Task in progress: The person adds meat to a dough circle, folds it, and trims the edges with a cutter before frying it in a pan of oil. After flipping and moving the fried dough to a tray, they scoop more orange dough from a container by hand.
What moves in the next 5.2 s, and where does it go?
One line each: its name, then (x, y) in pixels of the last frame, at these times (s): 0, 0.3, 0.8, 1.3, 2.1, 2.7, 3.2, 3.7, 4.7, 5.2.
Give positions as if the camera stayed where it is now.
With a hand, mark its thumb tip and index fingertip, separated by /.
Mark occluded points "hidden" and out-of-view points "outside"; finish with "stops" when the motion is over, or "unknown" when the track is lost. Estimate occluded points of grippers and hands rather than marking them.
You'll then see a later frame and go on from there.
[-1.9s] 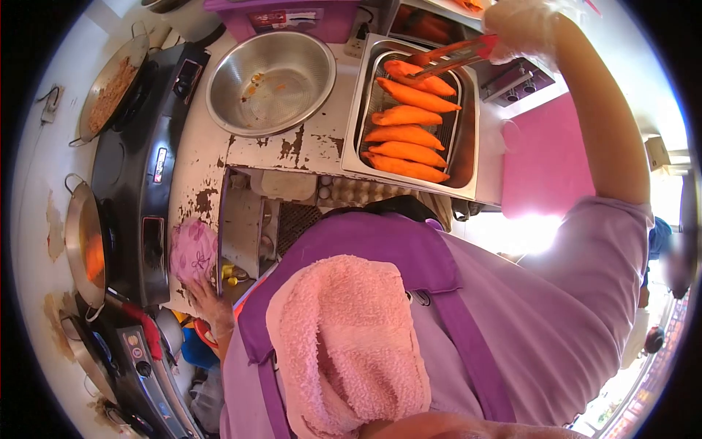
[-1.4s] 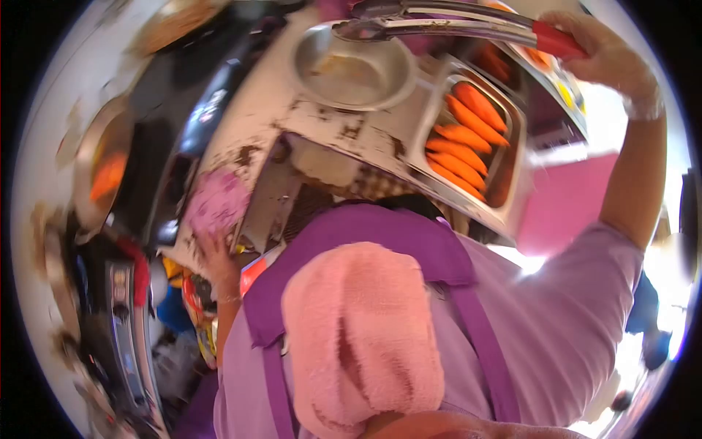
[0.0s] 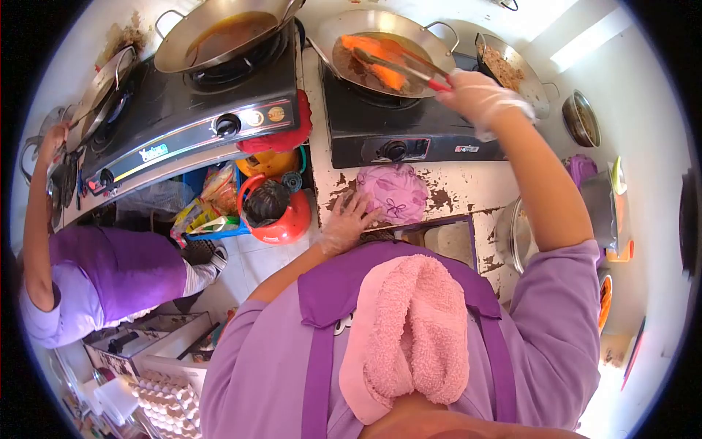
metal tongs with red handle: (408, 67) (456, 70) (428, 62) (415, 59) (434, 54) (440, 57) (425, 68) (455, 67) (482, 81) (534, 139)
fried orange empanada: (375, 60) (376, 59) (375, 56) (380, 47) (385, 49) (383, 52) (380, 59) stops
right hand: (443, 96)/(457, 89) (482, 85)/(487, 94) (457, 75)/(464, 82) (441, 76)/(455, 71) (471, 79)/(478, 71) (482, 88)/(482, 72) (468, 97)/(460, 72) (484, 90)/(486, 86) (508, 122)/(512, 119) (550, 176)/(541, 185)

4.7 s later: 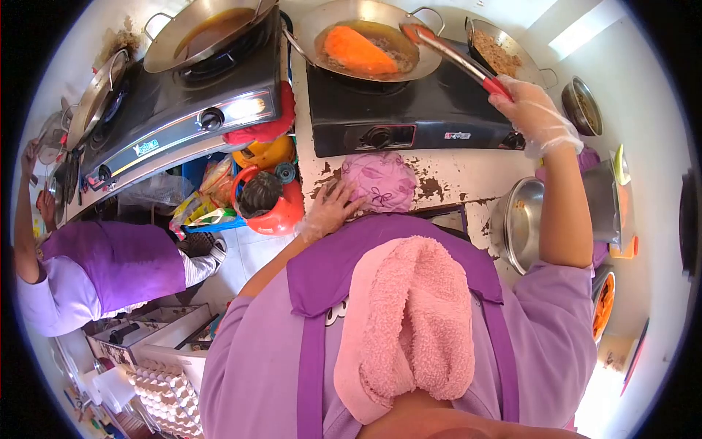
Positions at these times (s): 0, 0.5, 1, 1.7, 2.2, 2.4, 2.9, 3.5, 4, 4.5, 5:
metal tongs with red handle: (461, 59) (521, 120) (532, 247) hidden hidden hidden hidden hidden hidden hidden hidden
left hand: (348, 211)/(365, 197) (350, 216)/(363, 195) (342, 209)/(344, 183) (292, 331)/(293, 316) (314, 422)/(310, 410) outside/(316, 434) outside outside outside outside outside
right hand: (491, 101)/(496, 99) (541, 159)/(532, 171) (541, 271)/(544, 274) (414, 162)/(402, 145) (287, 362)/(271, 355) (280, 412)/(266, 408) outside outside outside outside outside

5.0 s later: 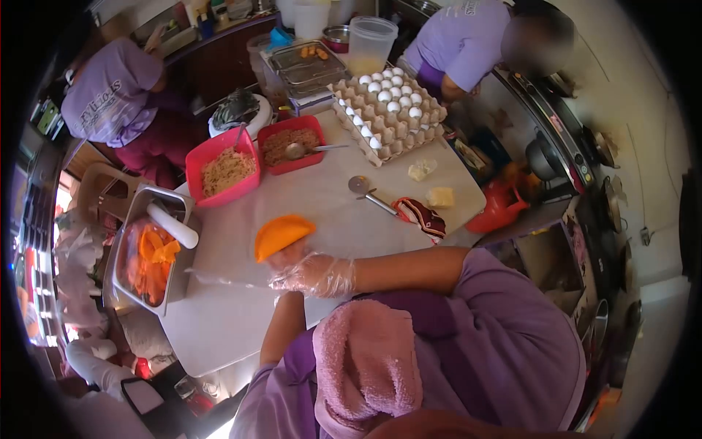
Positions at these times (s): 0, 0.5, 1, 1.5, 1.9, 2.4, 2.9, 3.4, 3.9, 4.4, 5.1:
raw half-moon orange empanada: (282, 234) (280, 238) (278, 234) (291, 227) (334, 208) (361, 202) (350, 213) (364, 215) (367, 218) (360, 223) (374, 216)
clear plastic sheet: (250, 258) (264, 246) (271, 238) (260, 218) (279, 208) (243, 228) (283, 262) (296, 260) (289, 274) (290, 259) (290, 259)
left hand: (269, 226)/(286, 209) (259, 233)/(270, 219) (246, 237)/(259, 216) (263, 225)/(280, 205) (287, 214)/(301, 196) (209, 277)/(239, 254) (276, 281)/(250, 269) (299, 288)/(289, 269) (288, 313)/(272, 297) (314, 296)/(297, 274) (299, 270)/(284, 254)
right hand: (300, 286)/(278, 284) (322, 308)/(296, 301) (314, 226)/(309, 220) (296, 207)/(283, 208) (339, 194)/(313, 194) (365, 182)/(345, 184) (355, 194)/(334, 195) (366, 196)/(346, 197) (370, 197)/(346, 202) (362, 201)/(342, 202) (377, 198)/(357, 201)

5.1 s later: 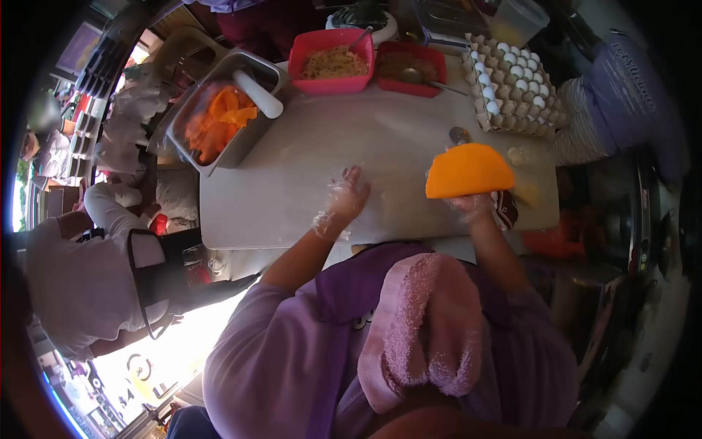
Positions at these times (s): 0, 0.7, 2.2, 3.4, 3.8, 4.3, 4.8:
raw half-moon orange empanada: (469, 171) (507, 205) (619, 296) (649, 331) (651, 329) (646, 322) (643, 318)
left hand: (369, 187)/(360, 165) (328, 59)/(333, 68) (610, 310)/(622, 301) (645, 286)/(653, 281) (635, 274)/(641, 271) (633, 276)/(638, 274) unknown
right hand: (481, 156)/(460, 149) (519, 193)/(506, 180) (625, 326)/(629, 317) (649, 338)/(649, 332) (652, 329)/(651, 329) (649, 318)/(648, 318) (645, 312)/(645, 309)

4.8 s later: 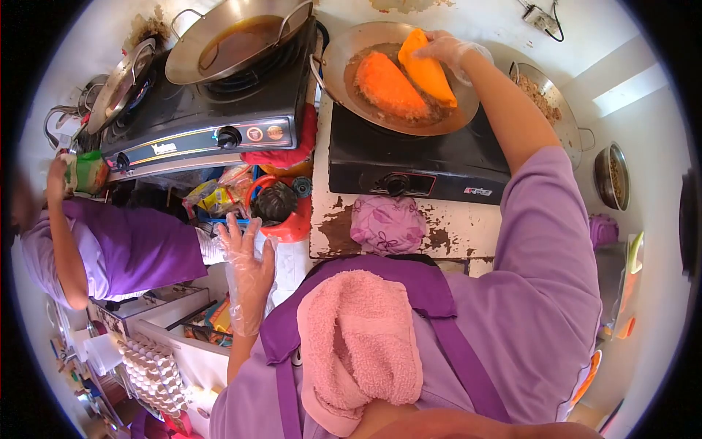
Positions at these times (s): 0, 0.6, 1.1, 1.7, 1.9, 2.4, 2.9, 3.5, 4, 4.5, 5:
right hand: (414, 54)/(411, 45) (439, 7)/(438, 0) (577, 194)/(529, 63) outside outside outside/(228, 438) outside outside outside outside outside

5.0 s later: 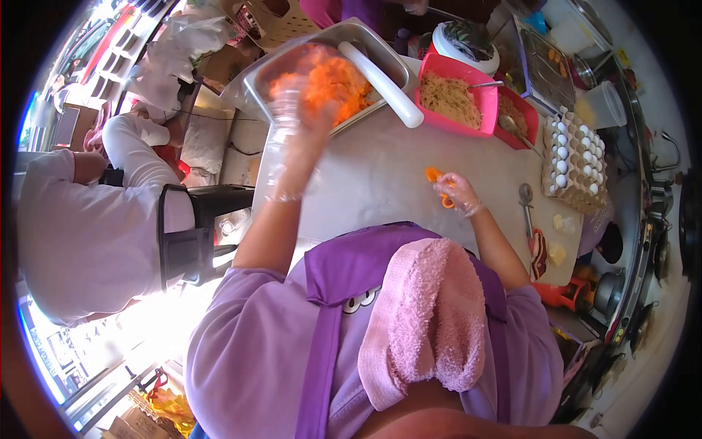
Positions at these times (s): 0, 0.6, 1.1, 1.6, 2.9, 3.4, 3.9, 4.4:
white rolling pin: (382, 83) (377, 81) (321, 90) (263, 137) (249, 125) (270, 116) stops
clear plastic cover: (283, 68) (280, 74) (277, 82) (287, 73) (277, 58) (290, 45) (286, 51) (283, 52)
left hand: (330, 112)/(305, 89) (277, 92)/(269, 79) (278, 125)/(272, 105) (262, 125)/(256, 119) (236, 118)/(230, 97) (267, 109)/(270, 102) (265, 111)/(268, 101) (264, 108)/(261, 94)
right hand: (436, 185)/(436, 183) (404, 94)/(396, 117) (358, 166)/(354, 152) (335, 169)/(337, 151) (356, 70)/(340, 57) (359, 69)/(345, 58) (357, 66)/(346, 57) (365, 80)/(353, 66)

